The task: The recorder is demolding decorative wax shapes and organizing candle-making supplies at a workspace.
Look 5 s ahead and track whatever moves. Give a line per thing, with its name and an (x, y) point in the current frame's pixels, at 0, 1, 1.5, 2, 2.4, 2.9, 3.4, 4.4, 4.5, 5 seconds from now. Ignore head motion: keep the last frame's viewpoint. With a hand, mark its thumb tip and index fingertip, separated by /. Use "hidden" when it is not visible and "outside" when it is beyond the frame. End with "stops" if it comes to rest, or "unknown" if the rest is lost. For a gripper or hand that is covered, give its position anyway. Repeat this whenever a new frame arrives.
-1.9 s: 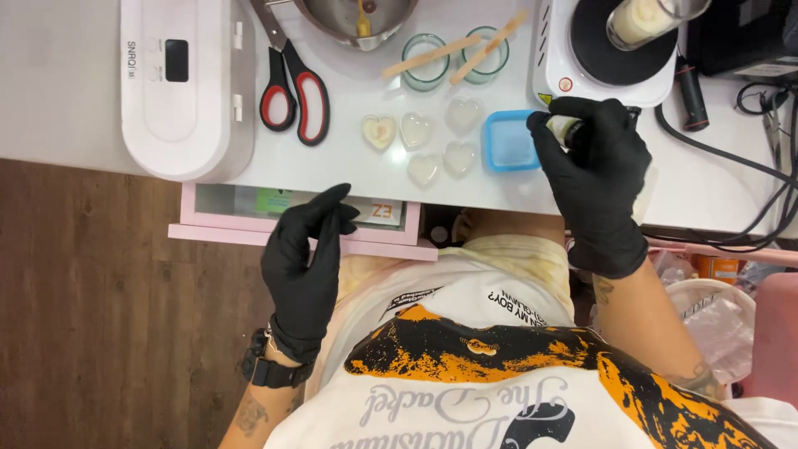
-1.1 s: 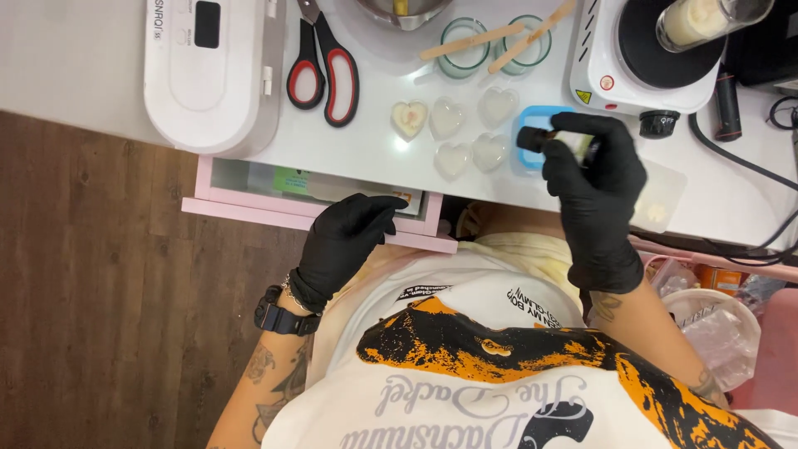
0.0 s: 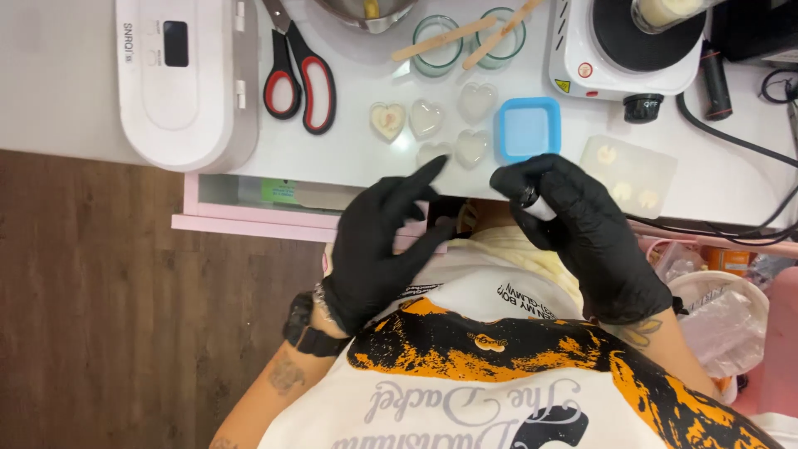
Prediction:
small amber oil bottle with white label and black cap: (536, 203) (538, 200) (542, 202) (638, 141) (587, 108) (553, 162) (521, 212) (539, 175) (540, 175) (514, 150)
left hand: (448, 227)/(443, 161) (521, 200)/(520, 174) (541, 192)/(537, 162) (430, 177)/(439, 145) (320, 205)/(325, 184) (356, 210)/(354, 181) (492, 222)/(481, 187) (501, 222)/(501, 176) (514, 224)/(501, 153) (338, 212)/(319, 182)
right hand: (528, 192)/(507, 176) (537, 200)/(531, 181) (533, 216)/(553, 166) (599, 128)/(604, 101) (562, 112)/(563, 84) (555, 128)/(540, 104) (520, 181)/(500, 185) (517, 198)/(527, 145) (517, 194)/(532, 146) (487, 148)/(511, 115)

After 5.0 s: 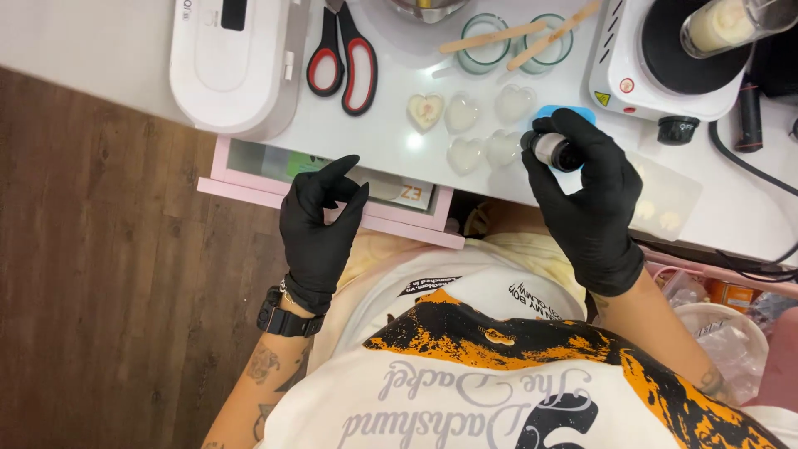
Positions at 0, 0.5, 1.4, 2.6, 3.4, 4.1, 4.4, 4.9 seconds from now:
small amber oil bottle with white label and black cap: (552, 150) (541, 146) (531, 91) (556, 82) (503, 163) (581, 234) (588, 244) (617, 242)
left hand: (364, 194)/(352, 160) (364, 195)/(356, 177) (367, 195)/(355, 196) (369, 194)/(358, 194) (410, 180)/(434, 186) (543, 259)/(552, 233) (551, 246)/(548, 235) (604, 268)/(626, 217)
right hand: (525, 146)/(556, 114) (511, 156)/(546, 111) (491, 102)/(533, 63) (523, 92)/(553, 66) (471, 183)/(495, 139) (566, 238)/(552, 223) (565, 250)/(574, 229) (636, 234)/(598, 235)

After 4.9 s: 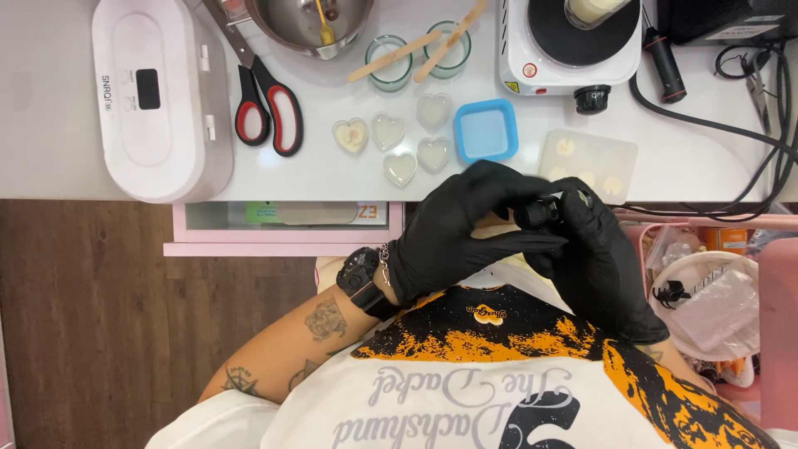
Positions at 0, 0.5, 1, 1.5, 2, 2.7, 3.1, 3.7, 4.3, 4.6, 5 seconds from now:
small amber oil bottle with white label and black cap: (549, 210) (544, 199) (537, 187) (547, 187) (563, 184) (644, 167) (712, 153) (701, 146) stops
left hand: (534, 239)/(543, 185) (502, 222)/(507, 191) (505, 199)/(520, 178) (494, 202)/(475, 191) (383, 164)/(409, 152) (383, 204)/(380, 183) (332, 185)/(334, 222) (348, 208)/(340, 192) (331, 221)/(331, 225) (337, 233)/(338, 232) (326, 236)/(333, 220)
right hand: (575, 196)/(543, 204) (551, 195)/(528, 191) (565, 173)/(531, 185) (571, 158)/(535, 195) (560, 168)/(531, 189) (678, 162)/(637, 158) (697, 150)/(761, 141) (701, 169)/(747, 150) (500, 225)/(510, 154) (487, 228)/(481, 165) (482, 217)/(458, 176)

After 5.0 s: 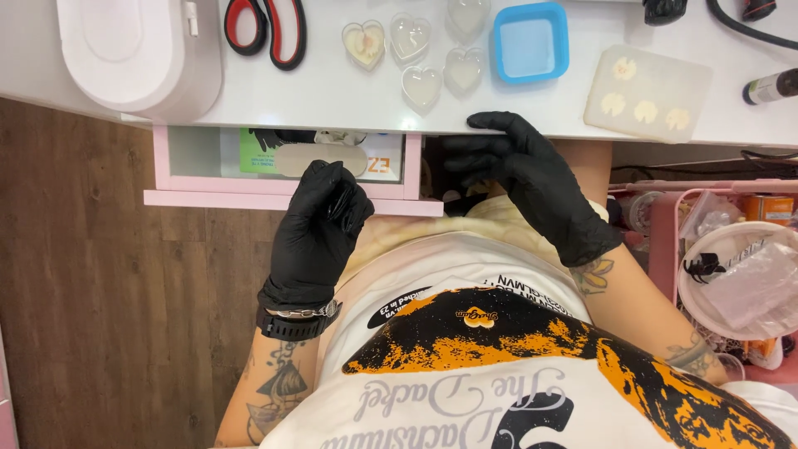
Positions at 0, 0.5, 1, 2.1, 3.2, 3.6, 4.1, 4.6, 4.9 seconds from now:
left hand: (319, 185)/(328, 168) (335, 184)/(336, 180) (361, 184)/(360, 188) (326, 155)/(396, 169) (390, 59)/(465, 41) (431, 39)/outside (497, 185)/(492, 166) (429, 131)/(466, 102) (324, 98)/(346, 44)
right hand: (501, 170)/(475, 122) (502, 194)/(485, 185) (472, 175)/(463, 145) (436, 205)/(400, 175) (511, 81)/(416, 53) (424, 198)/(453, 98) (479, 110)/(418, 82) (459, 116)/(425, 149) (541, 169)/(520, 142)

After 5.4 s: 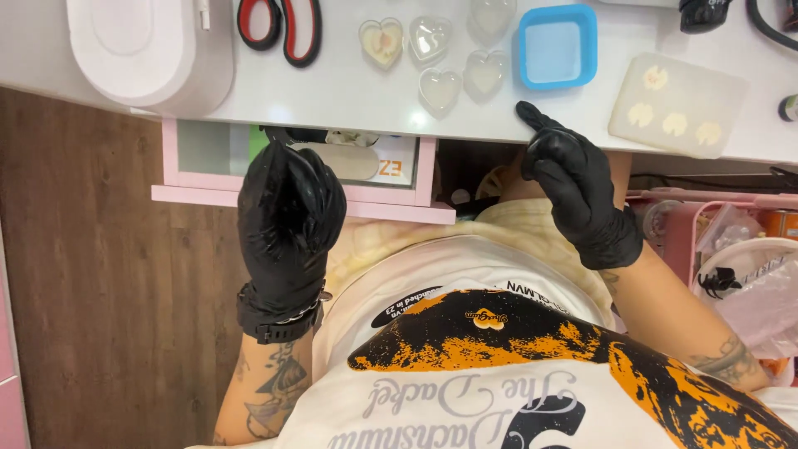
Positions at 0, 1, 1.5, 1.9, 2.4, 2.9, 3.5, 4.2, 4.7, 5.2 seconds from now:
left hand: (256, 185)/(272, 145) (384, 56)/(480, 17) (410, 91)/(462, 42) (413, 64)/outside (504, 83)/(510, 28) (439, 0)/(502, 15) (547, 67)/outside (464, 84)/outside (585, 168)/(582, 141) (515, 150)/(548, 148)
right hand: (540, 164)/(537, 167) (415, 227)/(400, 136) (452, 86)/outside (541, 207)/(471, 153) outside (483, 109)/(517, 8) (529, 51)/outside (495, 210)/(456, 180) (493, 238)/(470, 213) (743, 98)/(575, 85)

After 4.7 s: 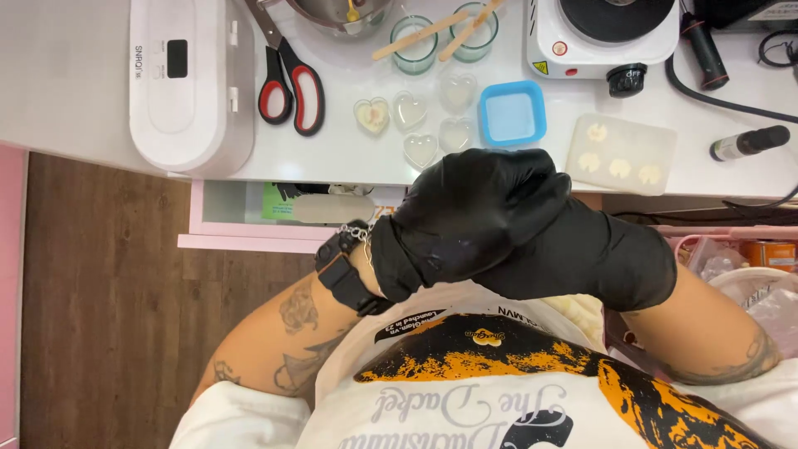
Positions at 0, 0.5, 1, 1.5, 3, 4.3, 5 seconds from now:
small amber oil bottle with white label and black cap: (746, 145) (746, 145) (746, 145) (746, 145) (746, 145) (612, 219) (608, 232)
left hand: (551, 204)/(549, 183) (492, 191)/(523, 188) (545, 172)/(548, 145) (584, 203)/(571, 165) (550, 165)/(565, 102) (590, 218)/(599, 194) (588, 258)/(600, 172)
right hand: (483, 268)/(461, 246) (657, 149)/(531, 140) (650, 129)/(528, 72) (680, 114)/(561, 38) (747, 159)/(795, 131) (632, 238)/(668, 212) (635, 236)/(662, 221)

